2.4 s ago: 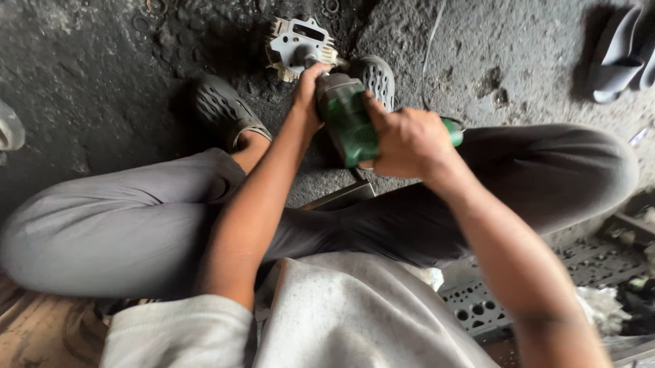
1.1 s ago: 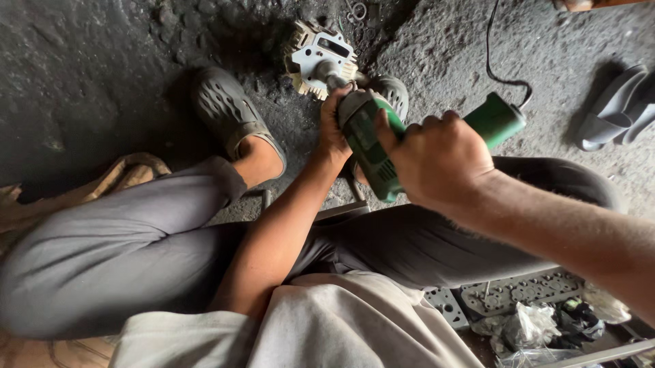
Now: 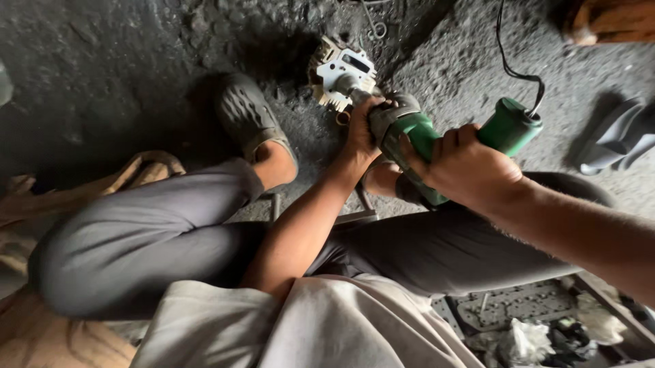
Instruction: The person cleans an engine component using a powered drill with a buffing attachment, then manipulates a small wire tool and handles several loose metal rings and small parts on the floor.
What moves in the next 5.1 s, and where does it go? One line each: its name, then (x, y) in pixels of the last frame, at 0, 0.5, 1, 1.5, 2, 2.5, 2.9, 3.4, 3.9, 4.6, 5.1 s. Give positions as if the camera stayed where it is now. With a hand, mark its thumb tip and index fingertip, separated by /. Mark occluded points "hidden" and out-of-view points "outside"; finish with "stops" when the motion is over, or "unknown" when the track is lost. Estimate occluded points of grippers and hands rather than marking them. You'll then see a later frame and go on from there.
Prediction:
green electric drill: (414, 143) (423, 192) (423, 252) (434, 274) (511, 175) (493, 104) (503, 69) (497, 82) stops
green-handled screwdriver: hidden hidden hidden hidden hidden hidden hidden hidden hidden outside (362, 97)
left hand: (379, 98)/(386, 99) (381, 110)/(385, 112) (394, 149)/(390, 148) (396, 159)/(385, 158) (365, 115)/(337, 64) (348, 148)/(331, 90) (358, 152)/(354, 94) (363, 164)/(368, 101) (354, 160)/(355, 123) (375, 158)/(374, 91) (360, 155)/(353, 105)
right hand: (447, 158)/(405, 136) (453, 226)/(417, 173) (457, 282)/(433, 247) (456, 314)/(461, 288) (486, 194)/(522, 153) (452, 153)/(467, 133) (435, 116)/(439, 98) outside unknown

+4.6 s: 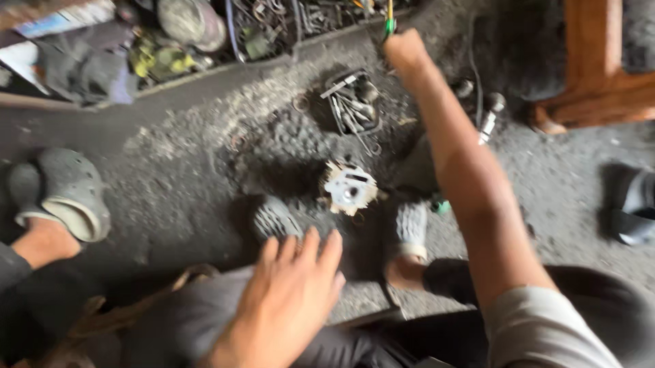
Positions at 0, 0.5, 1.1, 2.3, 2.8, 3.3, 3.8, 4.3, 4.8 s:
green-handled screwdriver: (390, 22) (349, 217) (363, 231) (373, 223) (373, 221) (371, 221) (367, 221) (367, 218) (365, 214)
left hand: (342, 280)/(334, 230) (327, 281)/(317, 244) (322, 271)/(309, 242) (326, 268)/(314, 230) (323, 269)/(309, 234) (315, 266)/(301, 227) (324, 213)/(310, 179) (341, 217)/(318, 167) (342, 217)/(316, 167)
right hand: (379, 43)/(379, 46) (347, 239)/(353, 222) (363, 239)/(357, 222) (389, 229)/(371, 220) (386, 226)/(378, 223) (377, 229)/(371, 222) (371, 226)/(365, 218) (376, 223)/(366, 215) (368, 222)/(366, 215)

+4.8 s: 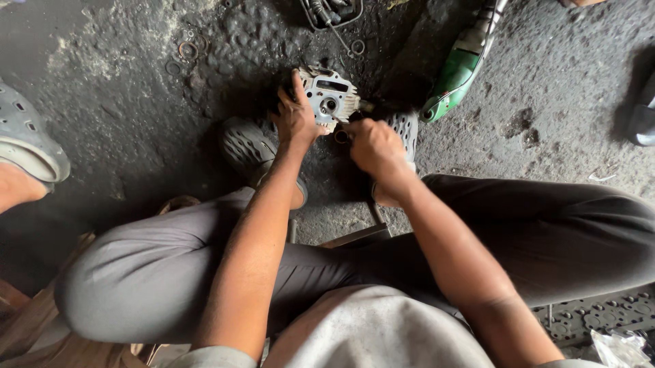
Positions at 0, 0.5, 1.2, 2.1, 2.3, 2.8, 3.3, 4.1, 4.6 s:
green-handled screwdriver: (350, 126) (341, 145) (345, 145) (347, 143) (347, 144) (352, 138) (345, 150) (340, 126) (364, 12)
left hand: (327, 131)/(289, 72) (326, 130)/(288, 71) (325, 130)/(291, 71) (326, 128)/(290, 70) (325, 128)/(290, 70) (324, 129)/(290, 70) (317, 107)/(289, 73) (328, 131)/(291, 68) (320, 112)/(290, 64)
right hand: (354, 135)/(353, 126) (334, 133)/(332, 132) (337, 136)/(335, 135) (339, 134)/(338, 136) (339, 135)/(337, 134) (345, 131)/(340, 132) (345, 137)/(343, 129) (354, 138)/(355, 131) (379, 64)/(384, 42)

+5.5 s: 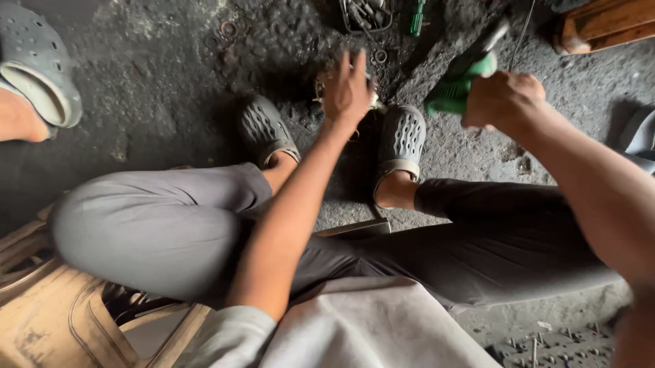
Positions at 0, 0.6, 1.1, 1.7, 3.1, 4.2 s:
green electric drill: (463, 84) (419, 157) (390, 140) (425, 117) (381, 213) (411, 114)
left hand: (375, 82)/(359, 56) (385, 115)/(393, 115) (363, 100)/(371, 102) (370, 86)/(376, 87) (386, 159)/(384, 161) (375, 50)/(351, 15)
right hand: (475, 133)/(465, 100) (461, 168)/(430, 141) (417, 141)/(368, 126) (454, 100)/(401, 88) (441, 274)/(411, 222) (421, 187)/(410, 157)

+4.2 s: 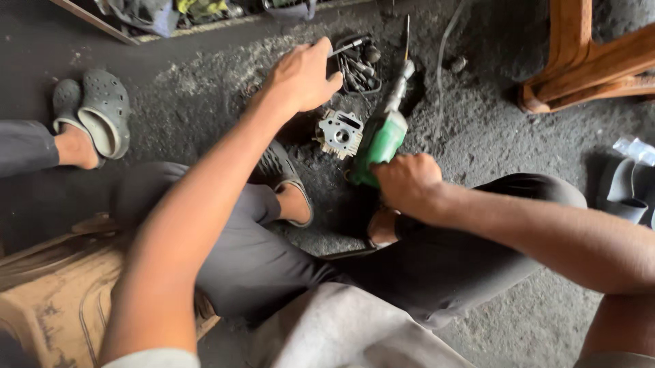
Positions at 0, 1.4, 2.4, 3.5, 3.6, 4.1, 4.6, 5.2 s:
small tray of tool bits: (358, 65) (358, 65) (352, 56) outside outside outside outside outside
left hand: (339, 82)/(323, 63) (334, 152)/(334, 134) (338, 181)/(351, 126) (358, 169)/(359, 140) (361, 164)/(359, 139) (360, 160)/(358, 140) (355, 161)/(354, 144) (351, 169)/(353, 143)
right hand: (385, 189)/(377, 166) outside (369, 83)/(373, 79) (339, 29)/(345, 24) (335, 20)/(342, 17) (339, 9)/(340, 8) (353, 6)/outside (410, 65)/(413, 68)

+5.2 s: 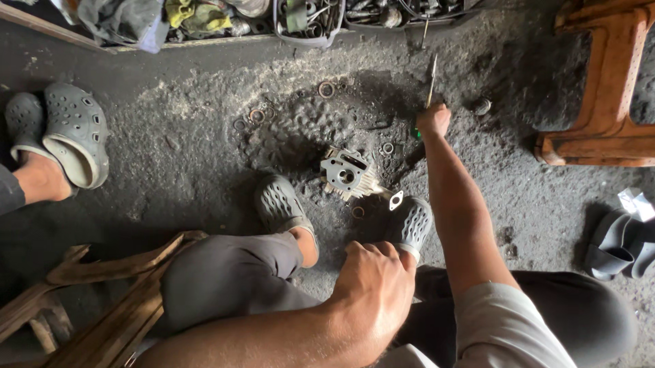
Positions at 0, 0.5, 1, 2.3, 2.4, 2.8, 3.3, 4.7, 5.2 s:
finned metal cylinder head: (349, 173) (349, 173) (349, 173) (349, 173) (349, 173) (349, 173) (350, 206) (334, 192) (343, 206)
green-handled screwdriver: (428, 102) (483, 93) (483, 90) hidden hidden hidden hidden (459, 5) (459, 5)
round grinding ball attachment: (480, 105) (491, 98) (494, 95) hidden hidden hidden hidden hidden hidden
left hand: (389, 287)/(390, 251) (389, 285)/(386, 254) (394, 274)/(392, 246) (389, 289)/(398, 245) (385, 287)/(402, 243) (376, 217)/(377, 199) (356, 210)/(345, 179) (343, 151)/(330, 131) outside
right hand: (428, 109)/(430, 112) (467, 100)/(488, 94) (463, 102)/(479, 99) (407, 54)/(404, 47) (399, 82)/(394, 77) (394, 166)/(399, 166) (358, 238)/(358, 239) (350, 208)/(360, 207) (353, 226)/(358, 215)

